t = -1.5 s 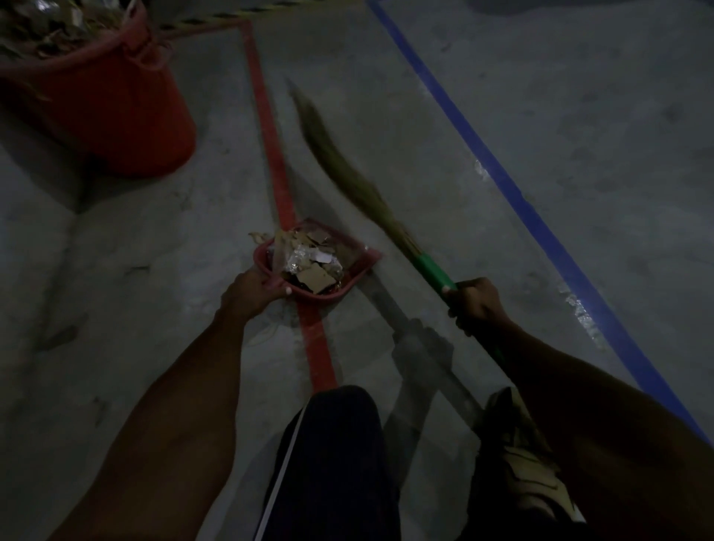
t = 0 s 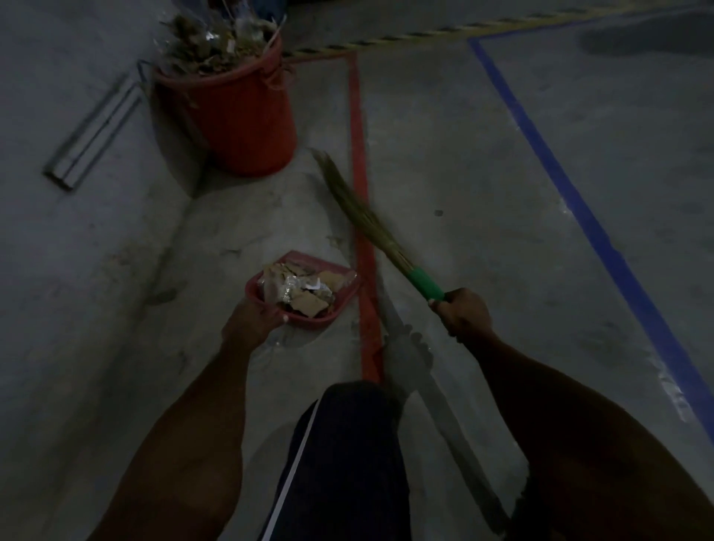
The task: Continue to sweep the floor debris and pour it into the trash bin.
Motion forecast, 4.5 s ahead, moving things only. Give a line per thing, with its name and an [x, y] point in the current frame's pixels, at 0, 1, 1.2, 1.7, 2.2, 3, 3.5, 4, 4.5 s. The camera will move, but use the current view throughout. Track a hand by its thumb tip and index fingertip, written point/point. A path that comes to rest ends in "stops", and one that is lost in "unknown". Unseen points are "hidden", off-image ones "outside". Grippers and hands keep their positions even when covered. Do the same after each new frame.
grass broom with green handle: [404, 265] [383, 296] [387, 285] [370, 313] [364, 291] [350, 285] [335, 311] [326, 293] [272, 268]
red plastic dustpan: [302, 292] [294, 300] [294, 302] [286, 310] [281, 312] [270, 322] [249, 321] [240, 320] [183, 348]
pile of cardboard and plastic scraps: [301, 289] [289, 297] [289, 298] [282, 307] [276, 311] [264, 321] [243, 316] [231, 319] [177, 351]
left hand: [286, 318]/[276, 315] [271, 324]/[257, 329] [268, 330]/[254, 330] [263, 342]/[252, 326] [263, 346]/[250, 331] [243, 355]/[227, 334] [228, 350]/[205, 333] [213, 355]/[196, 337] [161, 394]/[142, 377]
right hand: [430, 300]/[441, 313] [428, 332]/[433, 341] [423, 322]/[428, 332] [407, 346]/[417, 363] [404, 332]/[406, 342] [388, 318]/[399, 330] [384, 332]/[395, 343] [367, 323]/[373, 332] [310, 298]/[315, 310]

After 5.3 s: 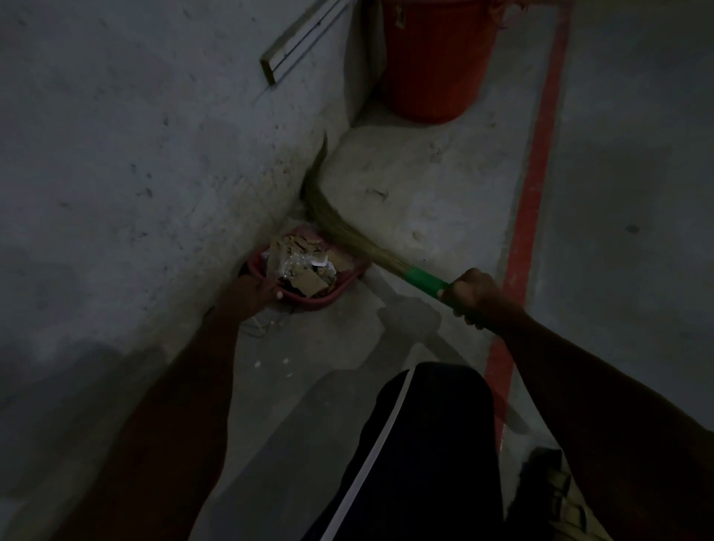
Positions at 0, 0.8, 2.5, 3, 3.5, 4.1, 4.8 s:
grass broom with green handle: [396, 267] [405, 289] [500, 279] [513, 274] [493, 293] [461, 305] [452, 290]
red plastic dustpan: [307, 270] [307, 268] [346, 236] [362, 257] [362, 270] [359, 272] [350, 258]
pile of cardboard and plastic scraps: [305, 264] [306, 261] [340, 235] [356, 254] [356, 269] [357, 269] [345, 253]
left hand: [279, 298]/[264, 307] [288, 294]/[270, 269] [332, 282]/[312, 276] [335, 293]/[319, 294] [328, 300]/[311, 285] [329, 301]/[314, 283] [325, 293]/[309, 274]
right hand: [443, 294]/[452, 303] [445, 326]/[448, 339] [541, 332]/[555, 353] [543, 331]/[551, 351] [525, 345]/[529, 359] [500, 356]/[505, 371] [495, 335]/[509, 355]

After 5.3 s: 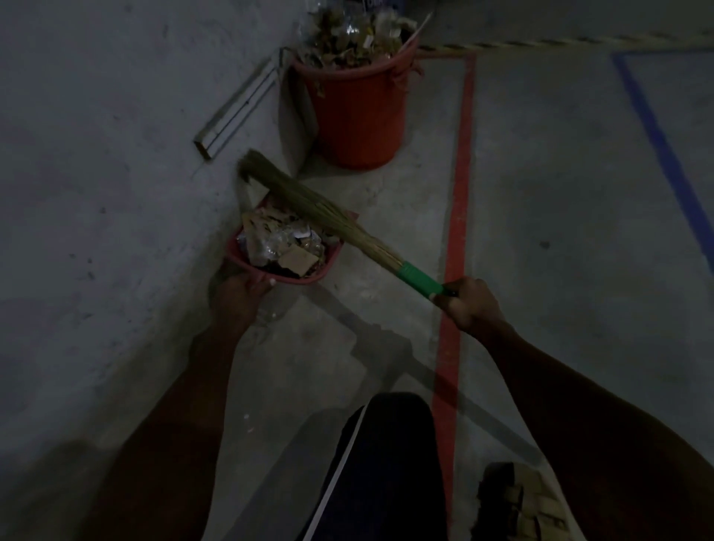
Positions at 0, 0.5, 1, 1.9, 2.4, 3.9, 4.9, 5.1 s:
grass broom with green handle: [389, 261] [462, 108] outside outside outside outside [371, 311] [357, 335]
red plastic dustpan: [288, 243] [348, 94] outside outside outside [213, 116] [286, 334] [286, 335]
pile of cardboard and plastic scraps: [284, 241] [342, 91] outside outside hidden hidden hidden hidden
left hand: [275, 278]/[260, 279] [346, 133]/[327, 147] outside outside outside [195, 136]/[166, 171] [256, 377]/[247, 376] [258, 375]/[248, 375]
right hand: [432, 296]/[447, 311] [517, 144]/[533, 177] outside outside outside outside/[424, 12] [395, 346]/[401, 358] [389, 367]/[392, 385]

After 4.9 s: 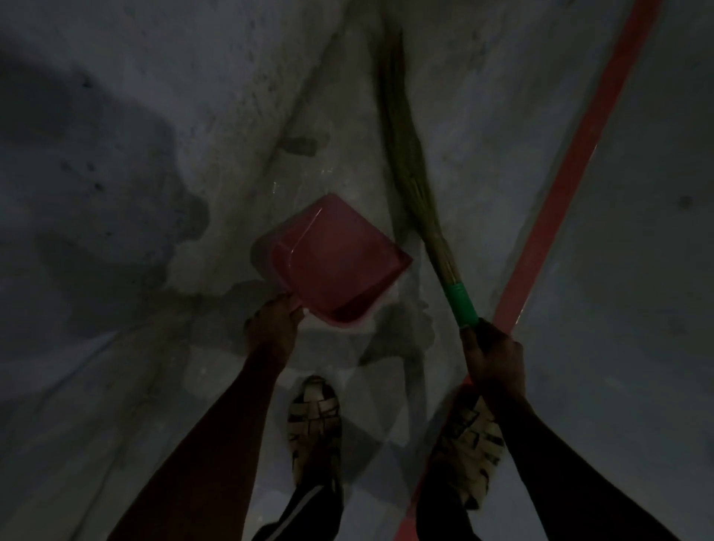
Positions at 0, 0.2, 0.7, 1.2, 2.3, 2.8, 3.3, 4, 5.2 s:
grass broom with green handle: [445, 268] [424, 296] [401, 301] [369, 290] [365, 319] [381, 308] [611, 163] hidden hidden
red plastic dustpan: [337, 261] [336, 258] [334, 269] [273, 313] [266, 282] [276, 242] outside hidden hidden
left hand: [304, 308]/[293, 300] [305, 303]/[292, 294] [308, 319]/[296, 311] [260, 377]/[254, 377] [254, 337]/[237, 335] [260, 297]/[237, 293] [170, 96]/[126, 108] unknown
right hand: [466, 326]/[465, 330] [455, 349]/[451, 362] [437, 350]/[432, 353] [405, 342]/[407, 346] [398, 358]/[405, 364] [427, 359]/[433, 369] outside unknown

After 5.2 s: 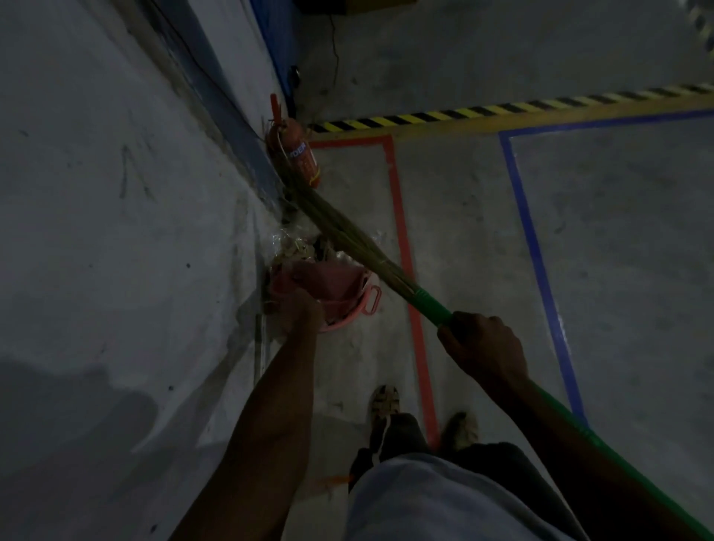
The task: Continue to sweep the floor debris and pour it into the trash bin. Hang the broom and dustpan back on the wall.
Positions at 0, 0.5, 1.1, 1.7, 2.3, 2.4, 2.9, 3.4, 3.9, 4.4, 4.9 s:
grass broom with green handle: [406, 288] [464, 252] [483, 159] [418, 41] outside outside outside outside outside outside outside
red plastic dustpan: hidden hidden [357, 226] [354, 112] outside outside outside outside outside outside outside
right hand: [443, 326]/[454, 332] [506, 291]/[522, 305] [530, 199]/[522, 200] [446, 59]/[445, 50] outside outside outside outside outside outside outside

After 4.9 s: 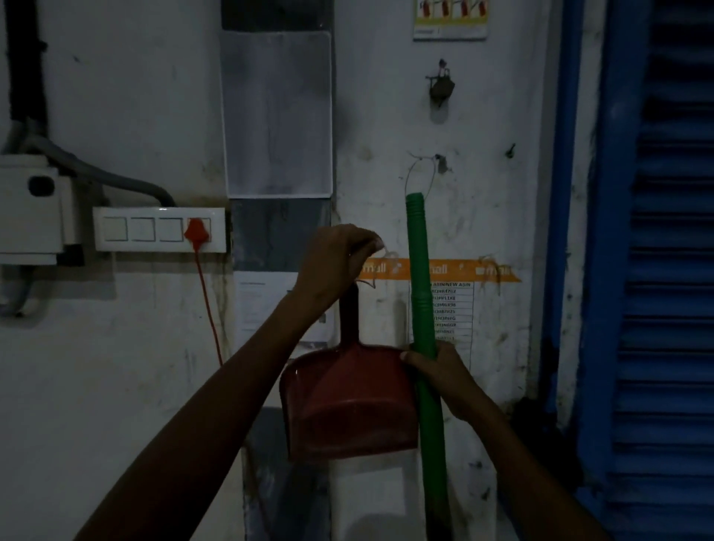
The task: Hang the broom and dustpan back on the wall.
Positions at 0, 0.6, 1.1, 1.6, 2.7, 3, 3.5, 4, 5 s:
grass broom with green handle: [431, 424] [399, 329] [434, 291] [444, 250] [475, 143] [472, 163] [482, 168] [473, 287] [440, 284]
red plastic dustpan: [350, 396] [321, 354] [377, 341] [388, 308] [421, 238] [409, 257] [403, 262] [394, 258] [405, 258]
left hand: [377, 241]/[376, 241] [396, 213]/[387, 215] [410, 190]/[402, 200] [418, 158]/[415, 168] [433, 83]/[427, 90] [432, 108]/[427, 113] [449, 159]/[423, 144] [420, 165]/[420, 169] [447, 141]/[444, 133]
right hand: [400, 354]/[402, 360] [395, 240]/[394, 249] [418, 204]/[424, 213] [433, 171]/[440, 179] [461, 91]/[471, 98] [450, 128]/[462, 135] [451, 174]/[468, 188] [454, 190]/[463, 204] [439, 211]/[432, 232]

